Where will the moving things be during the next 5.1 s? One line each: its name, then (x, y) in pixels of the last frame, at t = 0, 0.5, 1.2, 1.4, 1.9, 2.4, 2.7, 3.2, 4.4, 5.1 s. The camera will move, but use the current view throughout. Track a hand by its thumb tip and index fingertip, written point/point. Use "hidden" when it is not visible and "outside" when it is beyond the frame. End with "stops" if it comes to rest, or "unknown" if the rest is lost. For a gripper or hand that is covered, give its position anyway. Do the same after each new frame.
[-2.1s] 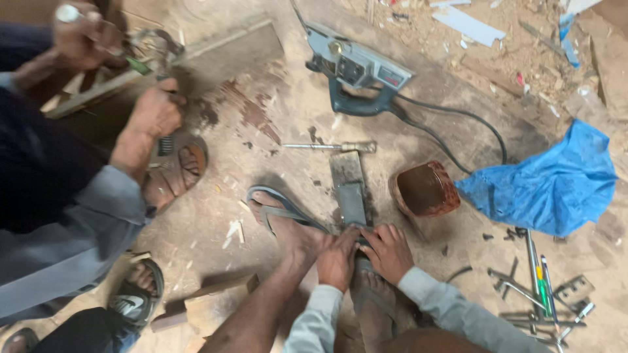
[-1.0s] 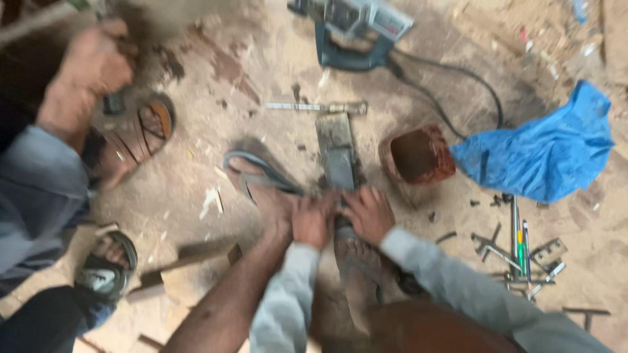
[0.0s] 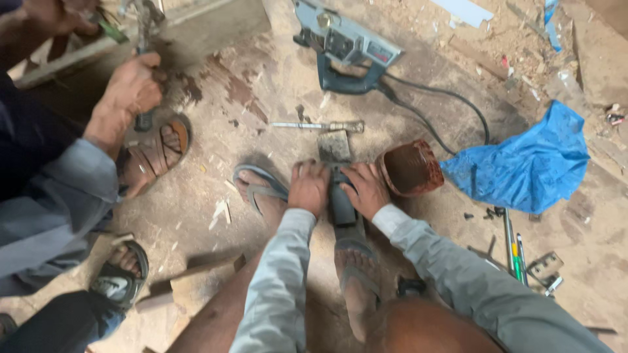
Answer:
metal planer blade sharpening holder: (338, 174) (341, 202) (337, 174) (340, 196) (345, 178) (426, 135) (432, 138) (444, 143) (366, 172) (367, 178)
left hand: (326, 182)/(328, 170) (335, 216)/(339, 196) (329, 191)/(333, 176) (332, 205)/(337, 188) (337, 186)/(343, 171) (308, 214)/(300, 196) (332, 230)/(325, 208) (332, 228)/(327, 210) (321, 167)/(354, 157) (327, 178)/(347, 163)
right hand: (344, 188)/(344, 168) (346, 216)/(345, 197) (343, 193)/(342, 178) (345, 208)/(345, 191) (347, 194)/(347, 177) (429, 148)/(443, 133) (427, 142)/(430, 135) (444, 150)/(455, 141) (386, 177)/(383, 184) (391, 181)/(381, 187)

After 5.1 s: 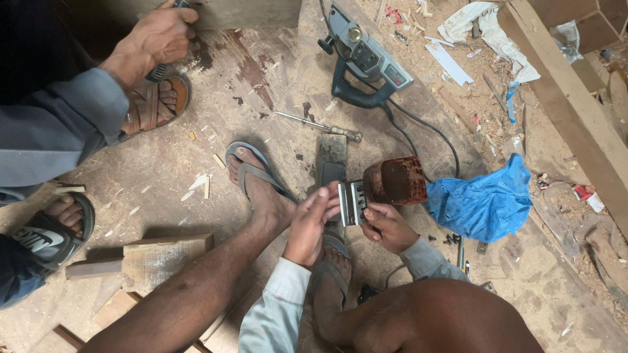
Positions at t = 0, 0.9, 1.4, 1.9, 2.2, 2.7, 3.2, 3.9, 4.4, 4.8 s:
metal planer blade sharpening holder: (352, 203) (354, 203) (357, 200) (364, 187) (367, 186) (358, 189) (358, 192) (360, 191) (359, 190) (352, 193)
left hand: (325, 191)/(339, 185) (344, 209)/(346, 193) (343, 209)/(341, 187) (352, 217)/(353, 197) (353, 217)/(353, 196) (372, 222)/(350, 186) (362, 214)/(352, 194) (355, 217)/(352, 195) (352, 214)/(346, 193) (349, 212)/(340, 195)
right hand: (368, 211)/(357, 216) (371, 215)/(355, 213) (372, 211)/(354, 212) (377, 201)/(362, 203) (378, 200)/(363, 203) (367, 205)/(356, 201) (365, 208)/(357, 201) (372, 206)/(357, 207) (370, 207)/(355, 208) (362, 211)/(348, 213)

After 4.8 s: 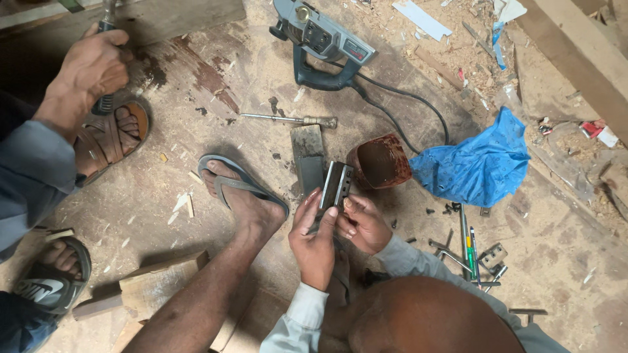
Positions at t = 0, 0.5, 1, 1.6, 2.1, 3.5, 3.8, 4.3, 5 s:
metal planer blade sharpening holder: (336, 187) (336, 192) (334, 197) (331, 201) (327, 209) (298, 234) (312, 237) (308, 230) (302, 215)
green and yellow screwdriver: (469, 250) (469, 250) (469, 250) (469, 250) (469, 250) (469, 250) (469, 250) (496, 269) (368, 258)
left hand: (333, 210)/(322, 193) (331, 215)/(319, 198) (332, 214)/(322, 194) (334, 213)/(321, 191) (327, 216)/(323, 199) (296, 228)/(294, 221) (311, 228)/(308, 225) (315, 224)/(307, 212) (315, 217)/(309, 203)
right hand: (351, 202)/(338, 207) (348, 206)/(334, 207) (345, 211)/(332, 211) (343, 216)/(329, 217) (342, 220)/(329, 222) (498, 288)/(500, 282) (474, 266)/(473, 262) (471, 265)/(474, 259) (363, 249)/(348, 231)

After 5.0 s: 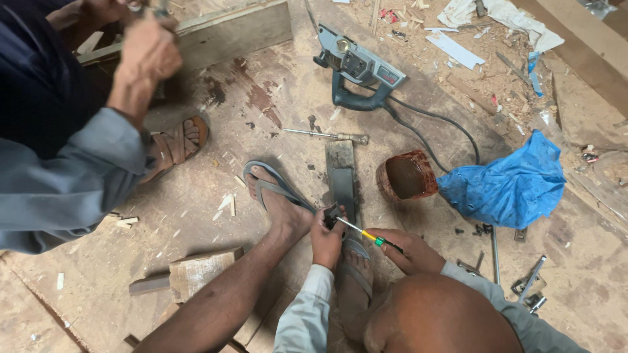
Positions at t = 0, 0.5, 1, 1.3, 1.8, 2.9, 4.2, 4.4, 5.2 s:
metal planer blade sharpening holder: (333, 217) (339, 218) (332, 222) (328, 216) (327, 213) (342, 210) (373, 249) (356, 255) (344, 220)
green and yellow screwdriver: (373, 238) (379, 243) (371, 235) (373, 245) (372, 248) (371, 243) (368, 244) (390, 245) (473, 252)
left hand: (344, 219)/(339, 207) (349, 228)/(343, 211) (342, 224)/(332, 215) (327, 211)/(327, 203) (334, 211)/(330, 202) (349, 212)/(338, 207) (371, 246)/(369, 233) (359, 256)/(359, 251) (335, 215)/(338, 212)
right hand: (384, 248)/(371, 231) (388, 252)/(374, 237) (364, 254)/(352, 233) (378, 255)/(364, 236) (376, 255)/(361, 238) (385, 262)/(370, 239) (388, 267)/(372, 224) (406, 270)/(400, 229) (481, 259)/(485, 247)

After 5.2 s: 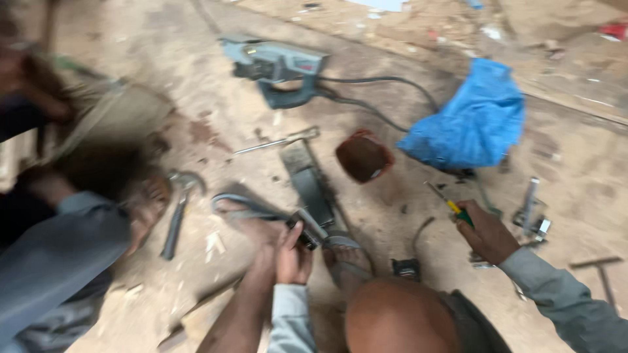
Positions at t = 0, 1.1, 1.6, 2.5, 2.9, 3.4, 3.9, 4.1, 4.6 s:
metal planer blade sharpening holder: (306, 230) (285, 254) (291, 254) (274, 252) (276, 257) (274, 253) (300, 255) (288, 251) (288, 246)
green and yellow screwdriver: (455, 209) (334, 238) (329, 232) (324, 260) (327, 263) (323, 248) (311, 266) (326, 209) (308, 222)
left hand: (294, 229)/(298, 223) (271, 230)/(296, 238) (269, 230)/(299, 232) (258, 237)/(273, 231) (261, 238)/(280, 234) (258, 234)/(275, 234) (290, 232)/(303, 233) (272, 233)/(286, 231) (266, 238)/(277, 226)
right hand: (461, 222)/(463, 205) (346, 247)/(326, 239) (345, 239)/(332, 229) (333, 267)/(322, 257) (335, 265)/(327, 263) (338, 250)/(324, 240) (309, 259)/(301, 258) (311, 229)/(311, 225) (297, 243)/(300, 235)

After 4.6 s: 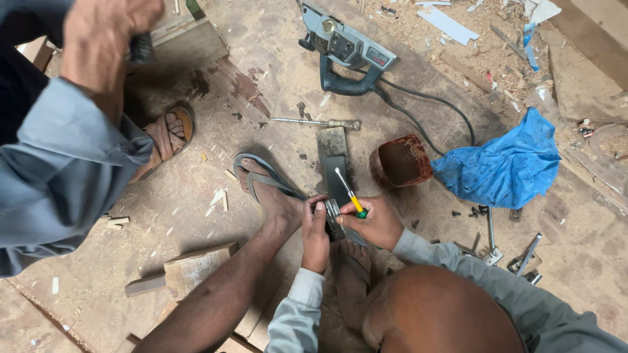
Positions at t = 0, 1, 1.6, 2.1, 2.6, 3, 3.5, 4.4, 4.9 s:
metal planer blade sharpening holder: (332, 220) (318, 232) (324, 234) (326, 232) (313, 227) (314, 227) (316, 228) (323, 212) (325, 219)
green and yellow screwdriver: (356, 204) (361, 219) (369, 217) (373, 217) (366, 231) (362, 236) (360, 230) (384, 209) (360, 214)
left hand: (318, 204)/(326, 199) (309, 215)/(330, 209) (321, 218)/(335, 215) (331, 219)/(339, 216) (307, 208)/(329, 207) (308, 209)/(329, 207) (315, 210)/(325, 207) (309, 202)/(318, 193) (302, 201)/(324, 196)
right hand: (341, 220)/(343, 215) (378, 231)/(359, 214) (383, 229)/(379, 210) (384, 227)/(384, 214) (384, 242)/(370, 228) (378, 247)/(364, 233) (377, 236)/(378, 224) (396, 223)/(389, 206) (374, 225)/(365, 211)

